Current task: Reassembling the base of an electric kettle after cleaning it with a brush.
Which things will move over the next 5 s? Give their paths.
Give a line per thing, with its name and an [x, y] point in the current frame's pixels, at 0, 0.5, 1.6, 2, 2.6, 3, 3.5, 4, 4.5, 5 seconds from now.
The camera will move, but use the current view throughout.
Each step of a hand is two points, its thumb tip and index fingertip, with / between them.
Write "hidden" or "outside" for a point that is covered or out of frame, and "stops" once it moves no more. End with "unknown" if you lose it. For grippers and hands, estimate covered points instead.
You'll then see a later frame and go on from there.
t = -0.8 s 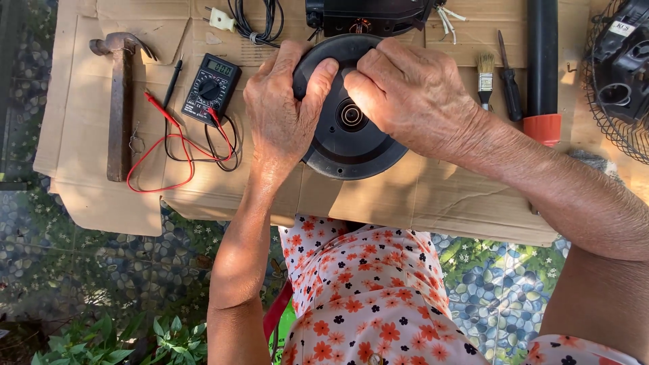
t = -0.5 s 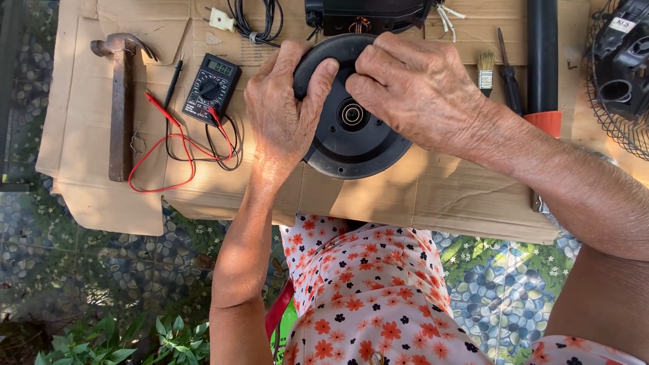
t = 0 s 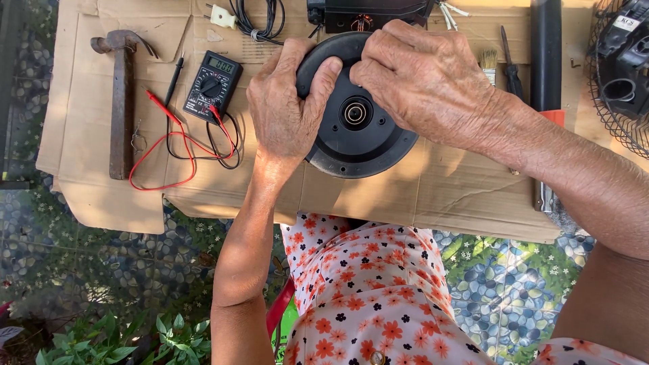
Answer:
right hand: [363, 60]/[369, 75] [372, 59]/[383, 85] [374, 60]/[384, 93] [369, 60]/[372, 80] [386, 67]/[385, 86] [377, 67]/[376, 101] [383, 57]/[383, 91] [363, 62]/[376, 82] [378, 73]/[376, 96] [365, 68]/[368, 85]

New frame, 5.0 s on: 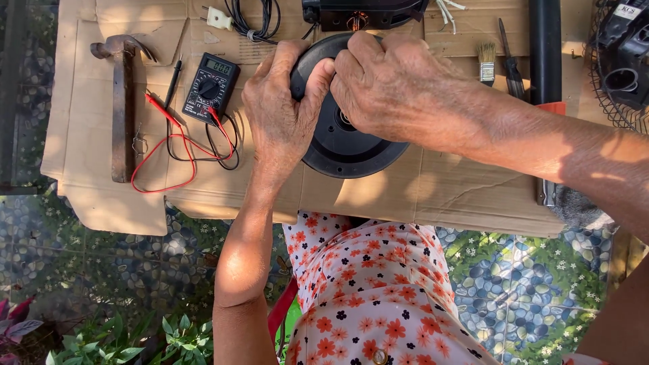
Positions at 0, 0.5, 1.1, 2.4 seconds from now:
round black plastic base: [350, 105] [353, 107] [357, 110] [361, 113]
right hand: [358, 65]/[362, 82] [379, 58]/[382, 85] [359, 90]/[375, 35] [494, 137]/[525, 135]

